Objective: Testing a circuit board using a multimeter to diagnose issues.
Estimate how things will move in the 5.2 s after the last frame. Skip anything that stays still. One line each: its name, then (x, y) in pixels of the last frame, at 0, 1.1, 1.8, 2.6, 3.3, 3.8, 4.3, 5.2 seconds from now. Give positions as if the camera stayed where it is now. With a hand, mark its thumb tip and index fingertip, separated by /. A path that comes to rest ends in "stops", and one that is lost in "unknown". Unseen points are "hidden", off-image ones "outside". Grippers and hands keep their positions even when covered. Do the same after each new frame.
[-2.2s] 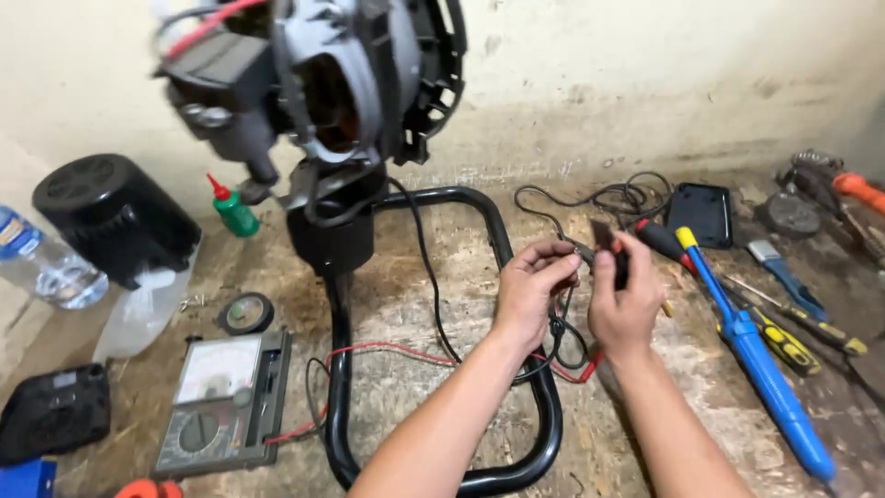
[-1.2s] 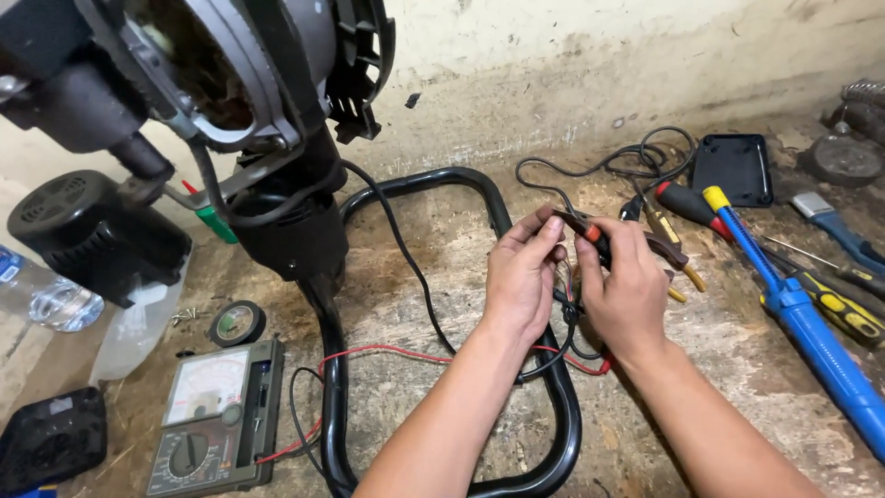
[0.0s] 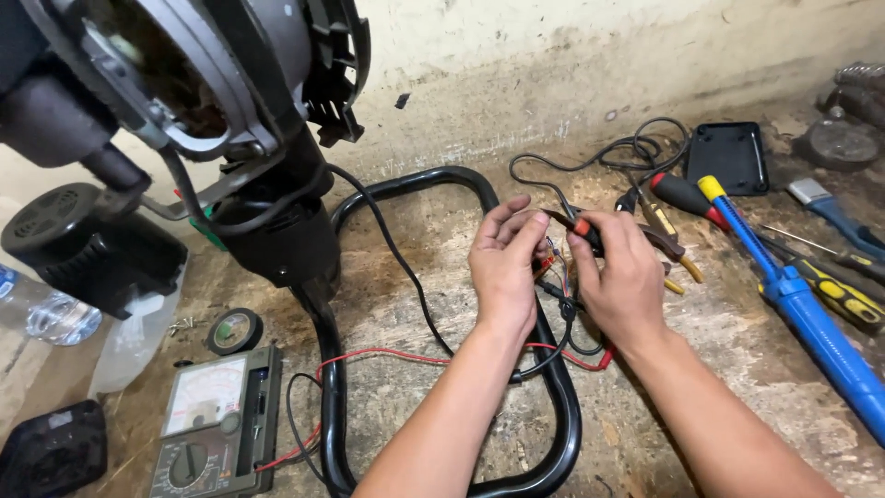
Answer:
orange and black utility knife: (589, 234) (687, 261) stops
small green circuit board: (545, 260) (552, 249) (568, 236) (643, 254) (654, 262) (633, 268) (586, 254) (535, 269)
red multimeter probe: (607, 356) (607, 356) (607, 356) (607, 356) (607, 356) (607, 356) (607, 356) (626, 287)
left hand: (543, 216)/(525, 201) (538, 209)/(528, 198) (559, 257)/(552, 234) (670, 303)/(694, 267) (680, 317)/(687, 262) (661, 306)/(619, 209) (616, 283)/(561, 194) (572, 287)/(514, 235)
right hand: (572, 236)/(581, 220) (591, 230)/(586, 224) (622, 214)/(609, 211) (655, 205)/(637, 208) (649, 206)/(633, 209) (655, 197)/(642, 198) (680, 327)/(690, 309) (599, 261)/(604, 242)

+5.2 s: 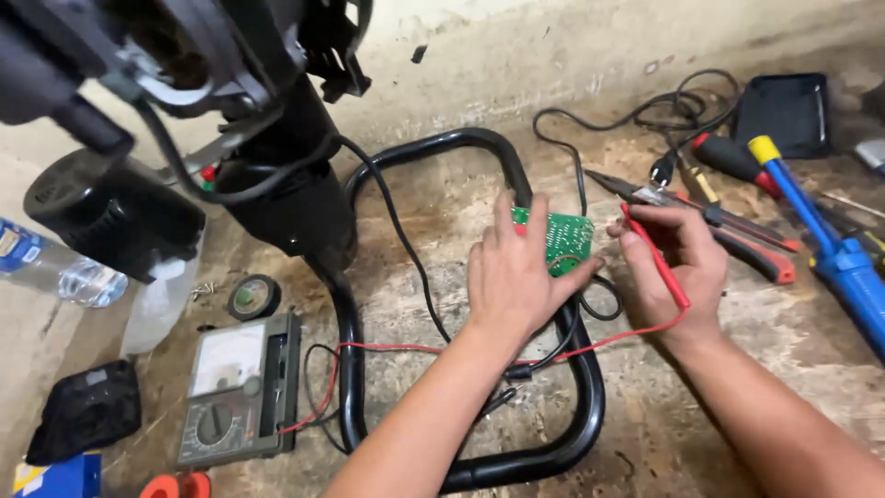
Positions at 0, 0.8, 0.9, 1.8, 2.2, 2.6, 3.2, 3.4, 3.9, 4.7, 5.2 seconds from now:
small green circuit board: (557, 239) (544, 232) stops
red multimeter probe: (657, 260) (609, 261) (609, 261) (621, 261) (623, 262) (623, 260) (623, 260) (622, 261) (618, 264) (622, 263) (624, 261)
left hand: (597, 259)/(535, 203) (573, 254)/(533, 211) (573, 254)/(533, 212) (573, 254)/(536, 216) (573, 254)/(535, 217) (571, 255)/(535, 218) stops
right hand: (627, 231)/(635, 210) (579, 234)/(580, 231) (577, 236)/(578, 232) (586, 237)/(583, 235) (587, 237)/(582, 234) (587, 238)/(582, 234) (587, 239)/(583, 232) (584, 238)/(578, 233) (582, 239)/(579, 234) stops

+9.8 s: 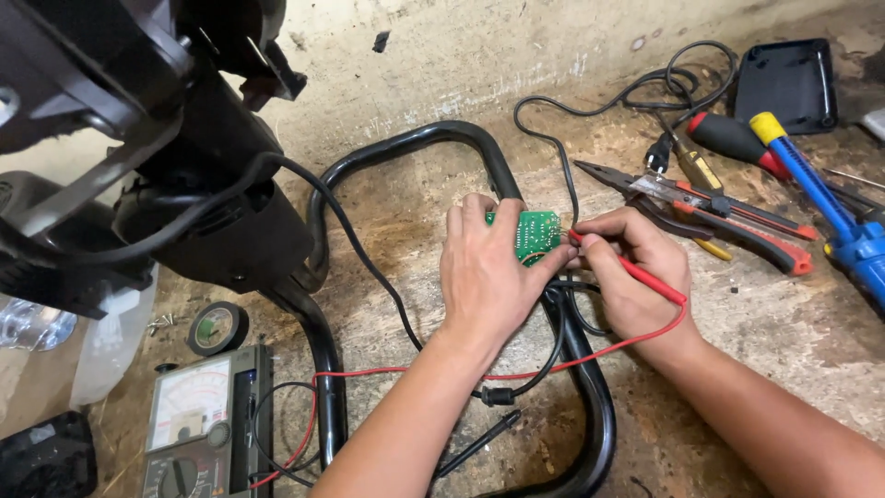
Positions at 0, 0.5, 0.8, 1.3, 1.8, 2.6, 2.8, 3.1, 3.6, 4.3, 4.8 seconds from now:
small green circuit board: (531, 234) (529, 234) (530, 234) (530, 233) (532, 232) (530, 234) (531, 233) (531, 236) (512, 233) (505, 238) (505, 244)
red multimeter probe: (633, 270) (638, 274) (625, 276) (624, 277) (625, 277) (619, 278) (618, 276) (615, 274) (587, 281) stops
left hand: (566, 250)/(519, 215) (563, 250)/(516, 215) (562, 253)/(518, 215) (562, 253)/(516, 214) (562, 254)/(519, 216) (561, 255)/(518, 215) (561, 257)/(518, 217) (559, 262)/(520, 219) (545, 247)/(492, 215) (545, 251)/(493, 201) (556, 264)/(495, 186)
right hand: (585, 237)/(574, 230) (591, 233)/(582, 225) (582, 238)/(574, 229) (578, 240)/(571, 234) (579, 237)/(574, 230) (575, 239)/(569, 229) (572, 240)/(566, 227) (570, 237)/(564, 225) (646, 217)/(632, 198) (727, 275)/(723, 267) (604, 203)/(602, 206)

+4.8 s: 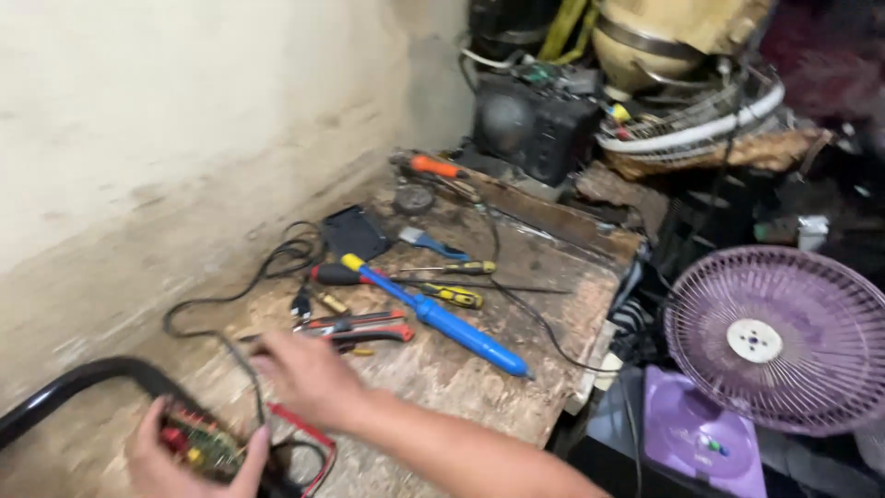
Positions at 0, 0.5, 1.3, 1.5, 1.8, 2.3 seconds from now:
small green circuit board: (201, 443) (214, 418) (227, 449) (234, 449) (234, 449) (241, 444)
left hand: (261, 427)/(163, 399) (222, 433)/(199, 391) (163, 442)/(253, 396) (167, 444)/(261, 396) (169, 446)/(262, 395) (174, 437)/(257, 394)
right hand: (269, 361)/(272, 362) (243, 397)/(233, 385) (229, 427)/(227, 415) (232, 428)/(226, 417) (237, 429)/(237, 414) (246, 415)/(247, 410)

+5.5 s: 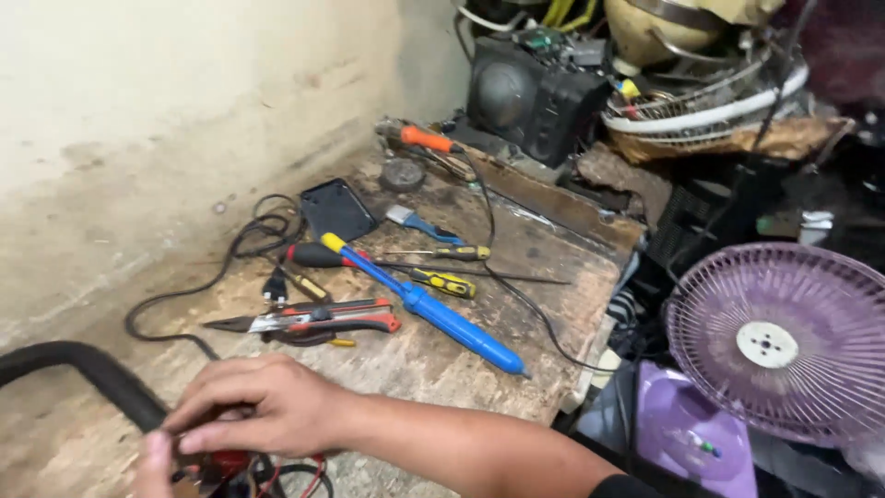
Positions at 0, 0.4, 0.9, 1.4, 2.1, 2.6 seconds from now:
small green circuit board: (210, 468) (206, 465) (227, 454) (179, 457) (179, 435) (176, 439)
left hand: (161, 440)/(217, 421) (162, 427)/(238, 402) (187, 431)/(225, 388) (170, 441)/(158, 420) (160, 440)/(129, 409) (162, 439)/(149, 416)
right hand: (188, 446)/(169, 425) (186, 449)/(167, 428) (188, 446)/(173, 429) (213, 415)/(221, 411) (214, 403)/(206, 371) (208, 410)/(203, 381)

